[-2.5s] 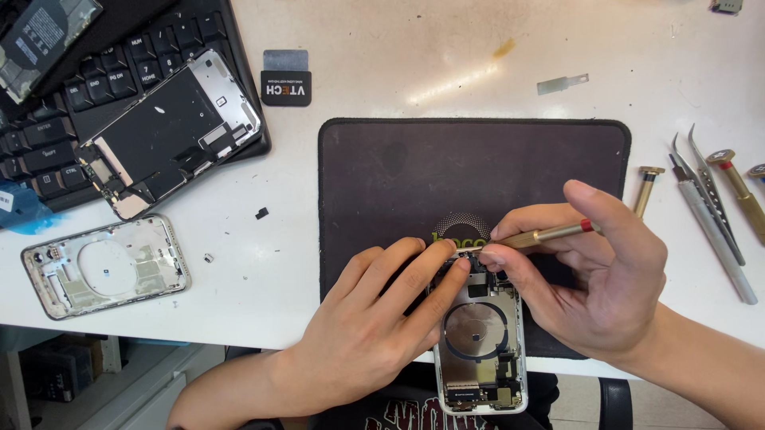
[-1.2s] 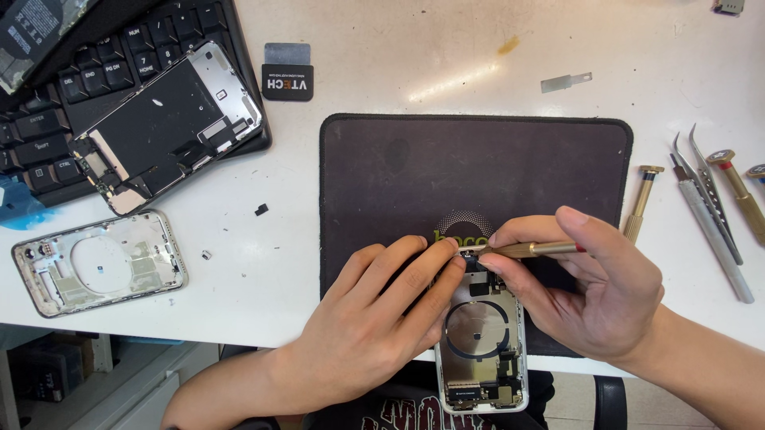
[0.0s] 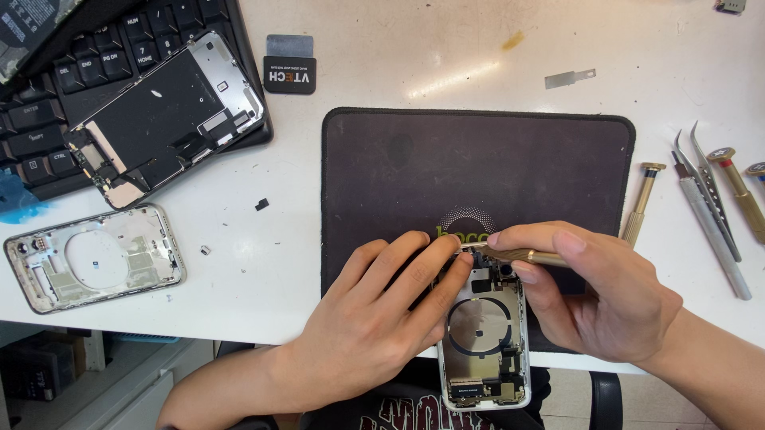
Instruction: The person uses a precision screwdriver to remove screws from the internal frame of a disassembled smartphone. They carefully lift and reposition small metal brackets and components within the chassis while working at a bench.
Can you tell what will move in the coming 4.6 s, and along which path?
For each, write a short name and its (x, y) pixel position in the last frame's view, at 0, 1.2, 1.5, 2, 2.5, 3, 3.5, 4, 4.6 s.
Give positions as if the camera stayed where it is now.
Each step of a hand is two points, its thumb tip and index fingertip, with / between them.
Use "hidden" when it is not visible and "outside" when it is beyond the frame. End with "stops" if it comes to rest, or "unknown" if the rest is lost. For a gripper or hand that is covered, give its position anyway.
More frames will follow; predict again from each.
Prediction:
brass precision screwdriver with red band: (530, 256) (527, 262) (510, 281) (510, 274) (512, 275) (534, 260) (533, 253) (528, 259) (508, 291)
right hand: (523, 267)/(553, 219) (517, 274)/(544, 227) (499, 301)/(491, 282) (490, 287)/(482, 270) (492, 281)/(491, 257) (517, 266)/(553, 223) (522, 264)/(563, 218) (520, 268)/(519, 241) (489, 307)/(484, 299)

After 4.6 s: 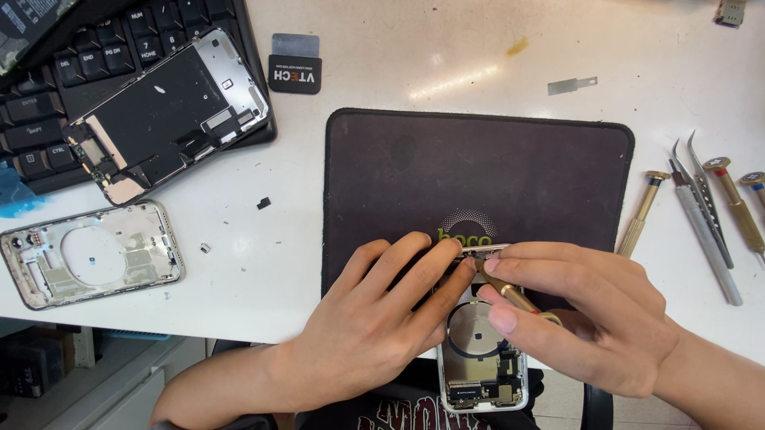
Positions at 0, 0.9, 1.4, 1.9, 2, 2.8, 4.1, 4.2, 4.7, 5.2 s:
white phone chassis with internal components: (480, 330) (482, 330) (482, 330) (481, 331) (481, 332) (478, 332) (524, 336) (529, 331) (543, 322) (549, 297)
brass precision screwdriver with red band: (510, 293) (508, 278) (508, 276) (505, 273) (507, 272) (504, 281) (544, 263) (547, 268) (566, 289) (526, 300)
left hand: (440, 326)/(462, 266) (444, 329)/(468, 262) (445, 333)/(466, 265) (443, 331)/(464, 264) (444, 330)/(463, 263) (444, 322)/(465, 263) (475, 338)/(448, 295) (484, 335)/(458, 297) (456, 325)/(497, 262) (462, 316)/(499, 273)
right hand: (490, 309)/(487, 301) (496, 292)/(499, 276) (491, 296)/(484, 278) (486, 290)/(487, 265) (487, 295)/(485, 272) (488, 294)/(487, 274) (484, 278)/(494, 256) (490, 292)/(490, 271) (513, 289)/(510, 274) (507, 308)/(497, 299)

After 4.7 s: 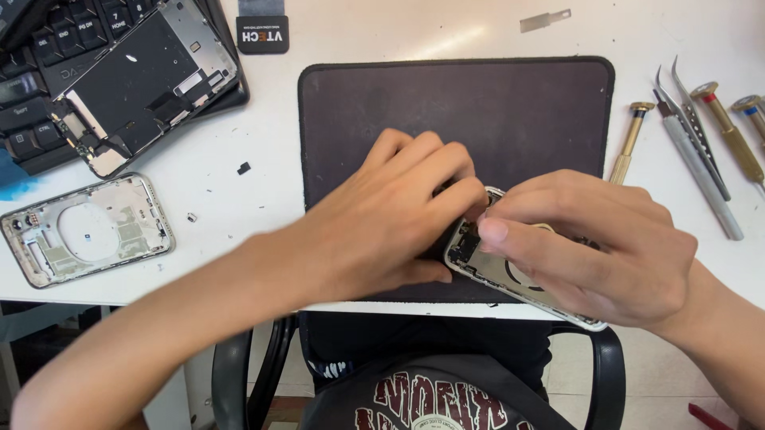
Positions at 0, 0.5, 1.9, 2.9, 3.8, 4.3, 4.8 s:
white phone chassis with internal components: (526, 272) (533, 249) (528, 259) (530, 256) (561, 269) (546, 307) (527, 310)
brass precision screwdriver with red band: (538, 228) (497, 245) (494, 255) (491, 250) (697, 196) (688, 205) (680, 214)
left hand: (444, 284)/(476, 215) (450, 276)/(483, 230) (449, 270)/(465, 233) (448, 267)/(468, 232) (443, 282)/(511, 215) (472, 330)/(547, 226) (485, 343)/(502, 270)
right hand: (491, 238)/(479, 215) (485, 256)/(467, 239) (483, 274)/(468, 256) (485, 269)/(465, 251) (678, 210)/(676, 178) (668, 226)/(704, 171) (520, 298)/(531, 275)

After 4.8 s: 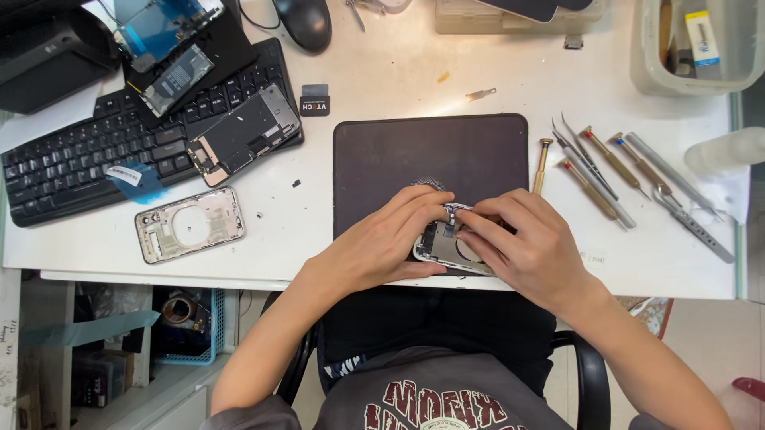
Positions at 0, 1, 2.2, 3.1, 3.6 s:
white phone chassis with internal components: (466, 242) (465, 230) (483, 230) (460, 241) (455, 228)
left hand: (442, 274)/(445, 211) (441, 261)/(440, 215) (438, 258)/(443, 204) (434, 278)/(435, 208) (422, 264)/(423, 191)
right hand: (463, 238)/(464, 215) (464, 234)/(458, 215) (525, 220)/(519, 196) (488, 261)/(490, 207) (472, 262)/(468, 196)

